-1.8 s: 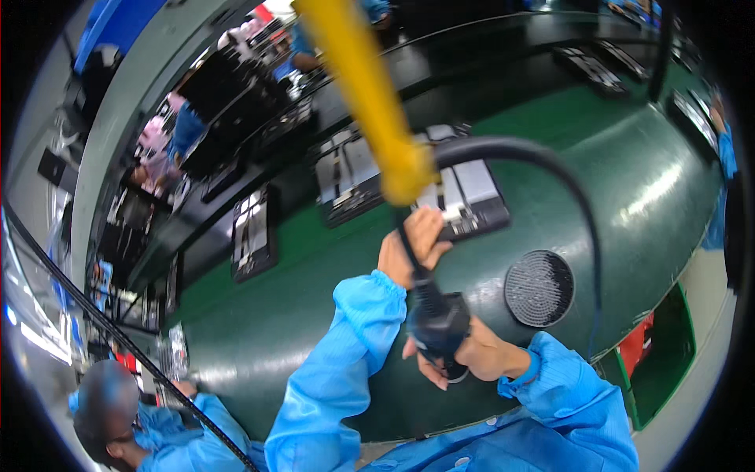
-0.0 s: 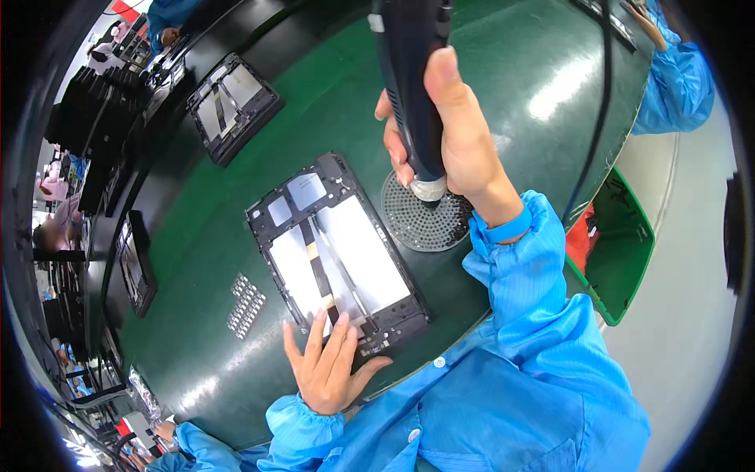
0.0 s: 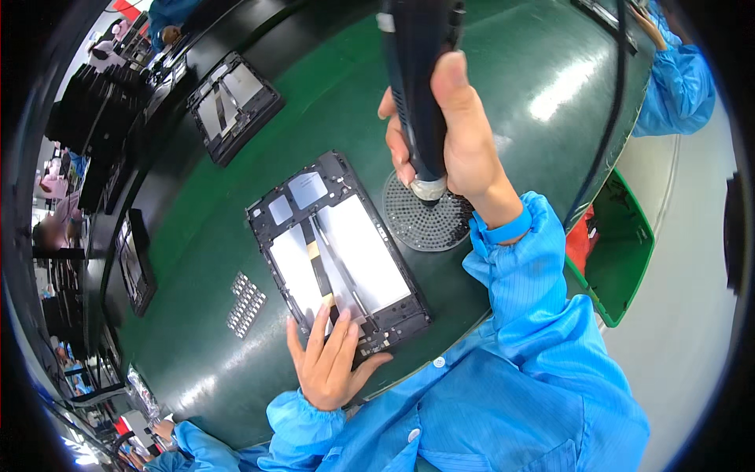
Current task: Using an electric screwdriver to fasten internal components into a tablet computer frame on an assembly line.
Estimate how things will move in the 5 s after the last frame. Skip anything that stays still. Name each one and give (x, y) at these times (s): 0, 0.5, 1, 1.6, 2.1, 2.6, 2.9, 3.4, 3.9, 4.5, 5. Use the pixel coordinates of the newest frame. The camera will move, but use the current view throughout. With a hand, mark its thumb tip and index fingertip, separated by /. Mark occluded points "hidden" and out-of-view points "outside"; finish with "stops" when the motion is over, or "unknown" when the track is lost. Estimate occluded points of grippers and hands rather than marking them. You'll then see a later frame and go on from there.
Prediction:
black electric screwdriver: (420, 83) (500, 102) (493, 110) (476, 115) (254, 211) (202, 227) (203, 214) (200, 208) (198, 206) (315, 125) (495, 114)
strip of small metal clips: (245, 304) (245, 304) (245, 304) (245, 304) (245, 304) (245, 304) (245, 304) (245, 304) (245, 304) (254, 287) (257, 307)
left hand: (381, 357)/(352, 329) (384, 343)/(380, 338) (386, 342)/(385, 339) (319, 329)/(314, 327) (279, 264)/(279, 261) (284, 260)/(284, 261) (285, 260)/(285, 265) (285, 263)/(288, 263) (283, 262)/(286, 265) (252, 293)/(233, 282) (246, 301)/(234, 291)
right hand: (458, 52)/(390, 120) (546, 137)/(411, 115) (534, 145)/(408, 126) (528, 138)/(398, 132) (365, 242)/(227, 238) (204, 272)/(212, 247) (202, 295)/(191, 245) (200, 274)/(190, 248) (210, 284)/(199, 266) (264, 219)/(243, 86) (393, 175)/(411, 133)

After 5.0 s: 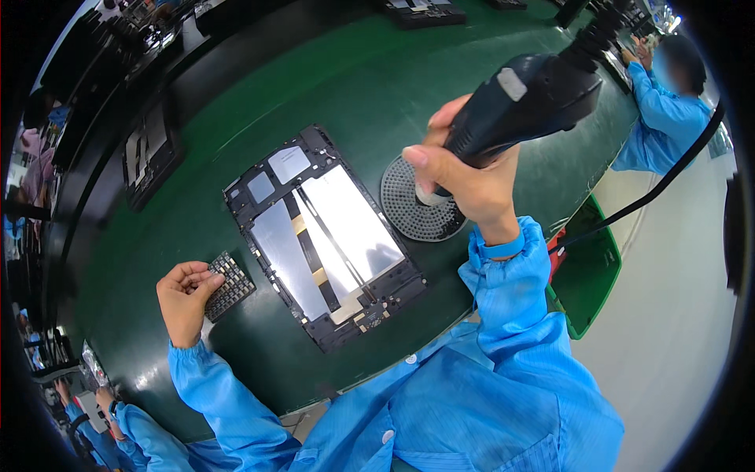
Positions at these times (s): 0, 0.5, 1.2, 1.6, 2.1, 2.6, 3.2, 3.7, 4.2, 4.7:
black electric screwdriver: (513, 116) (506, 113) (180, 125) (178, 142) (193, 149) (373, 124) (402, 187) (284, 257) (274, 252) (363, 125)
open black tablet frame: (323, 236) (323, 236) (323, 236) (323, 236) (323, 236) (323, 236) (217, 118) (149, 158) stops
open black tablet frame: (422, 12) (422, 12) (422, 12) (422, 12) (422, 12) (422, 12) (422, 12) (422, 12) outside (289, 131)
strip of small metal clips: (228, 287) (224, 285) (233, 264) (225, 264) (225, 260) (182, 271) stops
left hand: (218, 278)/(207, 267) (216, 278)/(208, 260) (234, 264)/(228, 256) (210, 254)/(205, 237) (208, 254)/(203, 240) (259, 289)/(235, 264) (217, 177)/(207, 153) (312, 88)/(292, 58) (292, 56)/(307, 23) (271, 248)/(276, 208)
right hand: (411, 155)/(434, 119) (400, 161)/(420, 131) (166, 224)/(157, 183) (165, 224)/(166, 194) (181, 235)/(169, 208) (284, 165)/(298, 113) (325, 242)/(328, 203) (316, 283)/(304, 234) (306, 278)/(295, 230) (359, 214)/(355, 178)

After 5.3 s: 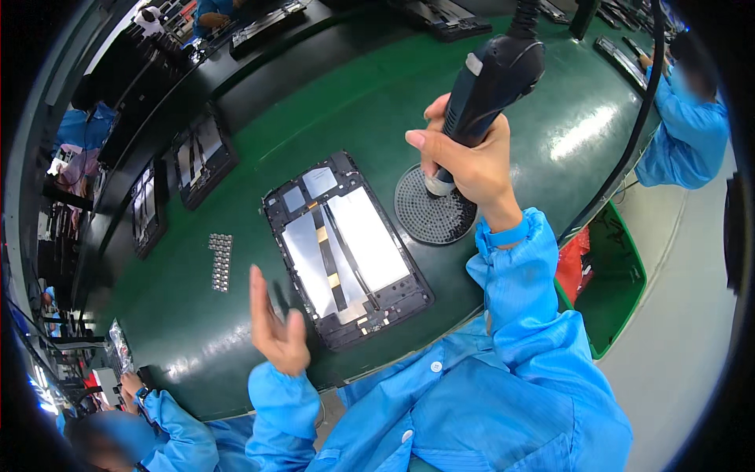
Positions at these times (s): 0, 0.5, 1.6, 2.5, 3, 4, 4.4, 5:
black electric screwdriver: (484, 100) (457, 91) (389, 130) (249, 165) (248, 179) (440, 94) (425, 95) (260, 146)
strip of small metal clips: (221, 261) (221, 261) (221, 261) (221, 261) (221, 261) (245, 260) (242, 273) (240, 274)
left hand: (306, 313)/(263, 275) (321, 278)/(312, 256) (289, 252)/(291, 249) (294, 248)/(293, 248) (292, 245)/(293, 248) (245, 285)/(225, 266) (243, 298)/(224, 278) (264, 261)/(247, 249)
right hand: (413, 137)/(431, 116) (394, 134)/(408, 110) (317, 183)/(328, 134) (226, 233)/(221, 206) (229, 253)/(220, 228) (376, 132)/(393, 117) (365, 138)/(379, 121) (229, 220)/(230, 183)

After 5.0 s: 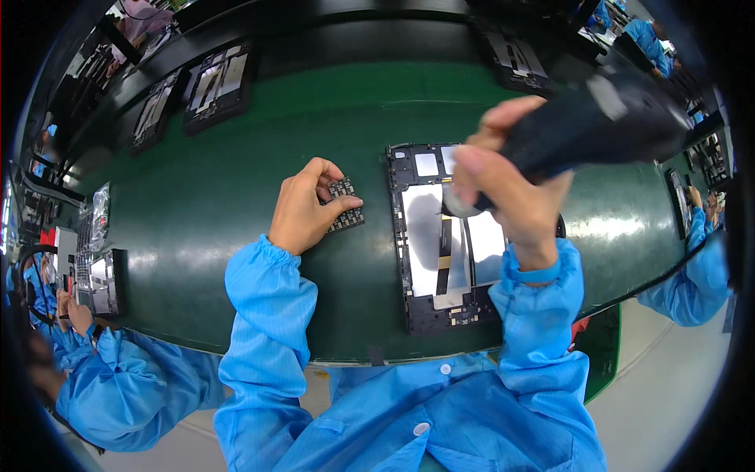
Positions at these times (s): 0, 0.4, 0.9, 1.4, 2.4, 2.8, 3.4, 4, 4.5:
black electric screwdriver: (572, 132) (453, 89) (454, 93) (439, 101) (625, 197) (593, 206) (554, 201) (485, 200) (505, 167)
open black tablet frame: (448, 236) (448, 236) (448, 236) (448, 236) (396, 183) (234, 79) stops
open black tablet frame: (514, 59) (514, 59) (514, 59) (514, 59) (514, 59) (514, 59) (514, 59) (487, 54) (473, 59)
strip of small metal clips: (342, 204) (344, 215) (357, 222) (335, 215) (294, 219) stops
left hand: (355, 202)/(341, 181) (336, 202)/(338, 182) (365, 205)/(364, 198) (323, 180)/(323, 172) (414, 264)/(424, 232) (370, 153)/(373, 131) (442, 161)/(437, 138) (432, 91)/(431, 45) (415, 89)/(422, 58)
right hand: (461, 153)/(482, 120) (367, 141)/(383, 111) (372, 141)/(388, 119) (362, 157)/(372, 133) (560, 181)/(579, 166) (521, 202)/(545, 177) (562, 218)/(503, 205) (483, 241)/(498, 179) (519, 215)/(495, 175)

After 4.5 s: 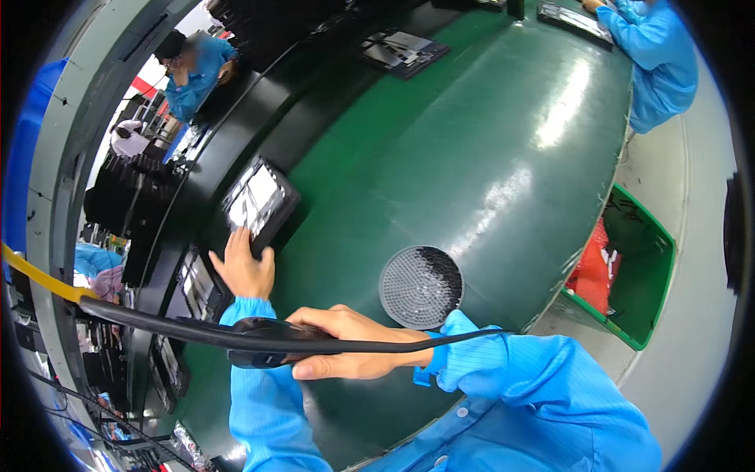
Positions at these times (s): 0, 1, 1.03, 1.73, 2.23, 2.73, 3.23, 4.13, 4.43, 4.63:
black electric screwdriver: (274, 343) (395, 230) (392, 231) (378, 242) (365, 281) (246, 341) (236, 317) (232, 331) (234, 328) (245, 337)
open black tablet frame: (258, 203) (352, 337) stops
left hand: (264, 251)/(245, 227) (395, 414)/(389, 404) (392, 413)/(387, 405) (326, 404)/(321, 402) (319, 375)/(316, 372) (307, 347)/(305, 346) (310, 347)/(309, 348) (309, 349)/(310, 350) (308, 350)/(309, 350) (309, 362)/(296, 357)
right hand: (296, 376)/(288, 339) (422, 250)/(357, 231) (419, 253)/(356, 234) (388, 268)/(350, 252) (421, 299)/(321, 268) (253, 380)/(234, 341) (246, 360)/(235, 336) (246, 375)/(233, 356) (250, 372)/(235, 354) (251, 360)/(238, 336)

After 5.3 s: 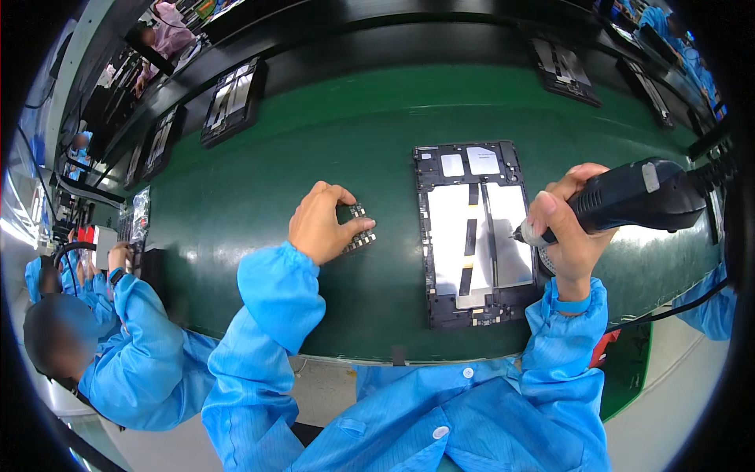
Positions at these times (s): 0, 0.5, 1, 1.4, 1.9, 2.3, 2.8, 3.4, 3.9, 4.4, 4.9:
black electric screwdriver: (619, 201) (659, 211) (648, 195) (632, 184) (648, 194) (468, 88) (466, 95) (455, 106) (631, 207) (608, 226) (599, 232)
open black tablet frame: (475, 232) (475, 232) (475, 232) (475, 232) (475, 232) (475, 232) (475, 232) (475, 232) (469, 222) (347, 70) (352, 54)
strip of small metal clips: (357, 229) (348, 241) (338, 248) (345, 249) stops
left hand: (364, 222)/(346, 202) (368, 225)/(359, 218) (356, 213)/(350, 211) (355, 204)/(352, 199) (414, 264)/(416, 255) (419, 256)/(418, 247) (421, 256)/(420, 249) (404, 257)/(413, 243) (462, 319)/(468, 299) (413, 177)/(416, 150) (351, 125)/(346, 110)
right hand: (542, 198)/(574, 165) (588, 201)/(614, 175) (588, 192)/(606, 175) (570, 189)/(590, 173) (573, 190)/(600, 158) (391, 146)/(408, 113) (394, 141)/(409, 113) (384, 155)/(400, 132) (563, 181)/(593, 158) (539, 219)/(570, 194) (602, 254)/(553, 196)

